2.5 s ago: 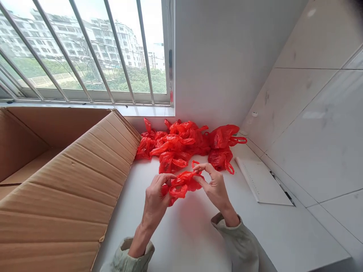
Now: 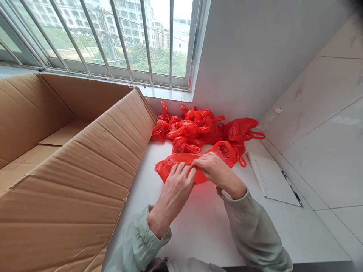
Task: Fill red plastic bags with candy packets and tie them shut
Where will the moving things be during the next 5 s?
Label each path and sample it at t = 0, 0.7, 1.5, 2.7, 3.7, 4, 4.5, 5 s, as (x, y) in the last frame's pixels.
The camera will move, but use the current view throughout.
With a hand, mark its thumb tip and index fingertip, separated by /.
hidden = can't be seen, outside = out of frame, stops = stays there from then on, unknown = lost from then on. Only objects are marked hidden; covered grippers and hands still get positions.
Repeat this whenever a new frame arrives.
red plastic bag of candy: (184, 167) (184, 179) (183, 187) (181, 184) (184, 184) (184, 184) (183, 186) (182, 183)
left hand: (193, 179)/(197, 174) (181, 194)/(175, 206) (166, 205)/(175, 190) (170, 198)/(169, 173) (175, 189)/(171, 187) (174, 186)/(171, 189) (168, 186)/(175, 191) (191, 183)/(184, 186)
right hand: (199, 165)/(194, 171) (186, 178)/(184, 180) (196, 179)/(194, 177) (196, 187)/(198, 181) (196, 177)/(195, 177) (196, 176)/(195, 176) (197, 176)/(193, 178) (188, 177)/(186, 175)

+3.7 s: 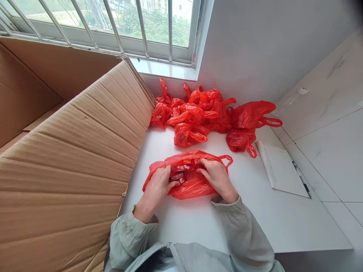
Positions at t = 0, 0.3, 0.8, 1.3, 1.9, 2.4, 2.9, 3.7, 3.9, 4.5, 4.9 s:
left hand: (177, 180)/(173, 178) (175, 178)/(172, 181) (169, 179)/(177, 184) (195, 176)/(187, 179) (191, 178)/(188, 180) (181, 167)/(182, 168) (190, 171)/(185, 165) (191, 170)/(188, 172) (190, 171)/(187, 172) (186, 166)/(185, 170) (188, 170)/(187, 174)
right hand: (200, 168)/(198, 168) (199, 167)/(198, 166) (201, 167)/(197, 169) (191, 170)/(189, 168) (192, 177)/(192, 180) (200, 167)/(196, 169) (194, 169)/(192, 166) (189, 171)/(189, 170) (189, 169)/(190, 172) (188, 169)/(188, 172) (187, 169)/(186, 170)

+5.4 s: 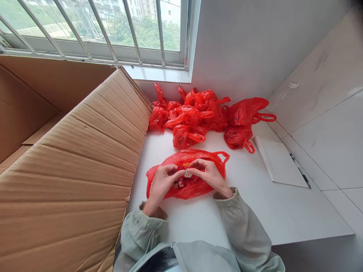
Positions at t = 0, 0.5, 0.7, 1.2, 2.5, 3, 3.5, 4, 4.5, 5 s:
red plastic bag of candy: (186, 175) (186, 175) (186, 175) (186, 175) (190, 174) (188, 173) (193, 168) stops
red candy packet with round white label: (188, 173) (190, 171) (190, 169) (187, 177) (204, 176) hidden hidden hidden hidden hidden
left hand: (187, 170)/(175, 179) (187, 170)/(181, 177) (187, 170)/(181, 177) (189, 174)/(187, 176) (189, 168)/(184, 174) (185, 159)/(180, 167) (188, 159)/(183, 168) (198, 161)/(195, 158) (197, 160)/(194, 165) (191, 155)/(190, 159)
right hand: (189, 169)/(190, 170) (192, 166)/(191, 168) (192, 171)/(190, 167) (192, 176)/(189, 174) unknown

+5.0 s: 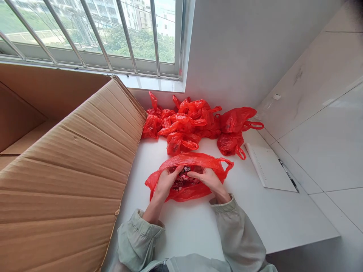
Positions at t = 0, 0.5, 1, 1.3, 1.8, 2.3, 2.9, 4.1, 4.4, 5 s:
red plastic bag of candy: (185, 178) (185, 178) (188, 177) (189, 176) (187, 177) (209, 169) (197, 181) (201, 221) (208, 205) (197, 200)
dark candy packet: (186, 169) (191, 167) (201, 174) hidden hidden hidden hidden hidden hidden hidden
left hand: (185, 164)/(185, 168) (189, 169)/(186, 172) (190, 182)/(193, 180) (184, 183)/(194, 175) (162, 197)/(152, 178) (159, 138)/(140, 125) (173, 209)/(127, 160) (211, 203)/(202, 200) (211, 184)/(205, 202) (212, 203)/(201, 196)
right hand: (188, 170)/(187, 168) (194, 167)/(193, 165) (206, 167)/(198, 169) (212, 175)/(198, 171) (222, 165)/(223, 158) (274, 124)/(269, 126) (271, 152)/(270, 153) outside/(185, 237) (208, 170)/(198, 167) (221, 197)/(220, 198)

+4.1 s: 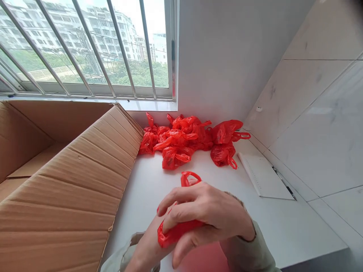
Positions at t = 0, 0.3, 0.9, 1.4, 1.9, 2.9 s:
red plastic bag of candy: (184, 227) (190, 211) (181, 206) (186, 207) (185, 204) (178, 208)
left hand: (195, 211)/(189, 209) (193, 191)/(192, 211) (194, 209)/(186, 203) (167, 192)/(171, 201) (172, 195)/(176, 197) (154, 223)/(154, 224)
right hand: (169, 267)/(165, 238) (187, 178)/(180, 176) (198, 202)/(200, 203) (185, 190)/(170, 187) (183, 167)/(175, 170) (205, 168)/(202, 170)

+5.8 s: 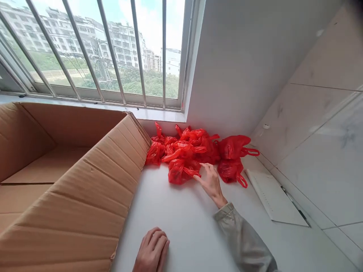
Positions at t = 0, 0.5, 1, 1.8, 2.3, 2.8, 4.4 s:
red plastic bag of candy: (181, 172) (189, 177) (183, 184) (182, 202) (193, 191) (195, 194) (201, 184)
left hand: (167, 244)/(171, 247) (186, 185)/(186, 181) (180, 178)/(183, 171) (175, 184)/(177, 188) (177, 178)/(177, 182) (190, 186)/(191, 181) (182, 170)/(181, 175)
right hand: (196, 175)/(199, 164) (205, 199)/(202, 202) (191, 176)/(189, 173) (192, 171)/(189, 172) (210, 181)/(213, 184) (200, 181)/(197, 173) (249, 159)/(248, 155)

